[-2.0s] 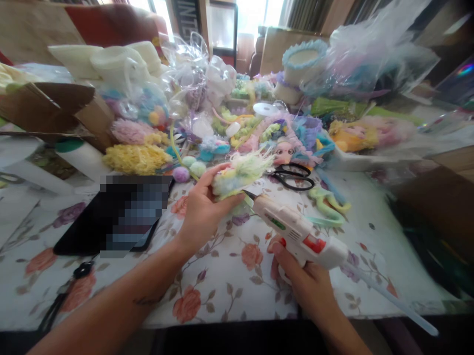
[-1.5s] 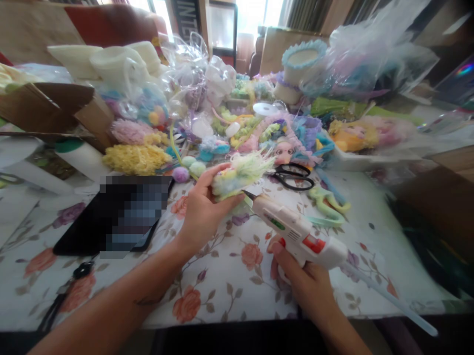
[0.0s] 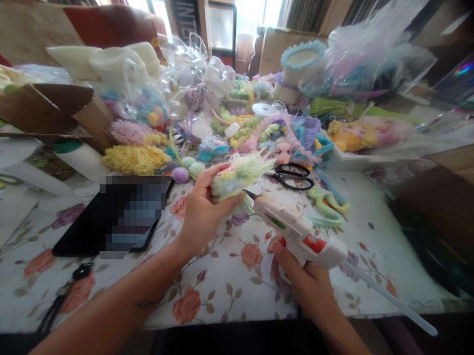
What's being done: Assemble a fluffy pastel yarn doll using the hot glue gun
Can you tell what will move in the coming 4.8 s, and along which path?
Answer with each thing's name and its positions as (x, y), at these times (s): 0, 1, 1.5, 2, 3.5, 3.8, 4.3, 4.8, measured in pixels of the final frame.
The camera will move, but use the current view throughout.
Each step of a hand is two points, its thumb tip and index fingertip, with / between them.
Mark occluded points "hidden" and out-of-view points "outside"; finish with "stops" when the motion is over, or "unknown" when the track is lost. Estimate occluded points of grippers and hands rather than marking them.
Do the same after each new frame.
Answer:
right hand: (274, 240)/(276, 268) (274, 240)/(276, 268) (275, 239)/(276, 266) (275, 240)/(275, 266) (276, 237)/(274, 259) (277, 237)/(274, 260) (273, 240)/(277, 270) (271, 241)/(275, 270)

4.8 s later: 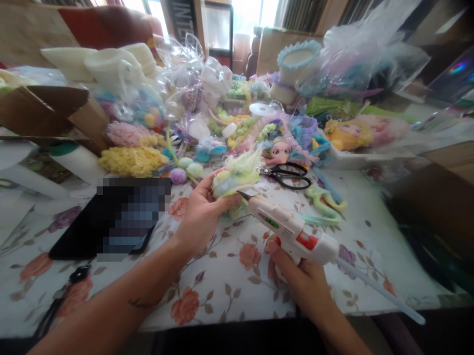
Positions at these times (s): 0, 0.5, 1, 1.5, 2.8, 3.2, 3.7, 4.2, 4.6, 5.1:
white hot glue gun: (291, 230) (295, 226) (295, 226) (295, 226) (391, 193) stops
left hand: (245, 194)/(233, 169) (245, 192)/(232, 168) (245, 192)/(233, 169) (244, 192)/(233, 168) (244, 190)/(230, 169) (241, 190)/(228, 167) (243, 193)/(228, 167) (242, 192)/(228, 167) (238, 183)/(228, 168) (242, 194)/(228, 169)
right hand: (269, 241)/(273, 269) (272, 238)/(274, 266) (272, 238)/(274, 265) (274, 235)/(273, 261) (376, 221)/(383, 231) (244, 200)/(249, 202) (245, 202)/(249, 207) (254, 202)/(242, 198) (261, 198)/(250, 197) (249, 205)/(252, 201)

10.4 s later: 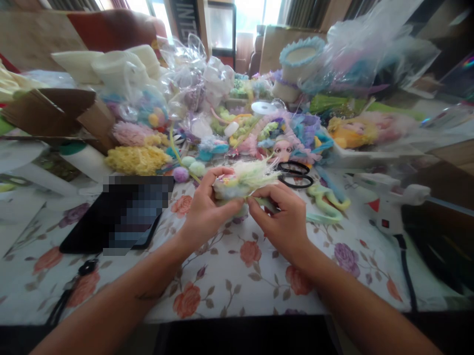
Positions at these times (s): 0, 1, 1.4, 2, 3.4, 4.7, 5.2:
right hand: (253, 198)/(252, 205) (255, 197)/(254, 202) (254, 197)/(255, 204) (253, 197)/(256, 204) (246, 197)/(256, 204) stops

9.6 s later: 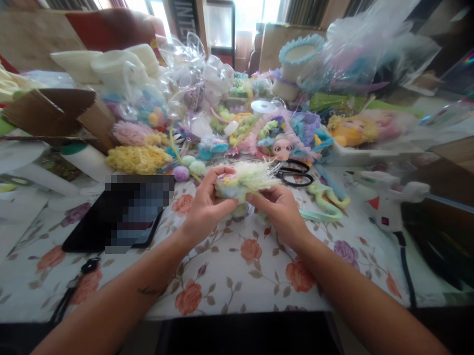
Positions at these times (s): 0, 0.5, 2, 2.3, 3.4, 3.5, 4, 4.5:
left hand: (238, 201)/(233, 174) (244, 192)/(235, 172) (246, 197)/(236, 172) (241, 201)/(237, 171) (246, 195)/(234, 171) (245, 195)/(233, 171) (244, 195)/(232, 170) (241, 191)/(230, 168)
right hand: (247, 194)/(247, 194) (249, 191)/(252, 194) (242, 196)/(249, 193) (242, 197)/(248, 193) (242, 195)/(248, 196) (242, 194)/(250, 197) (243, 194)/(252, 199) (261, 178)/(265, 185)

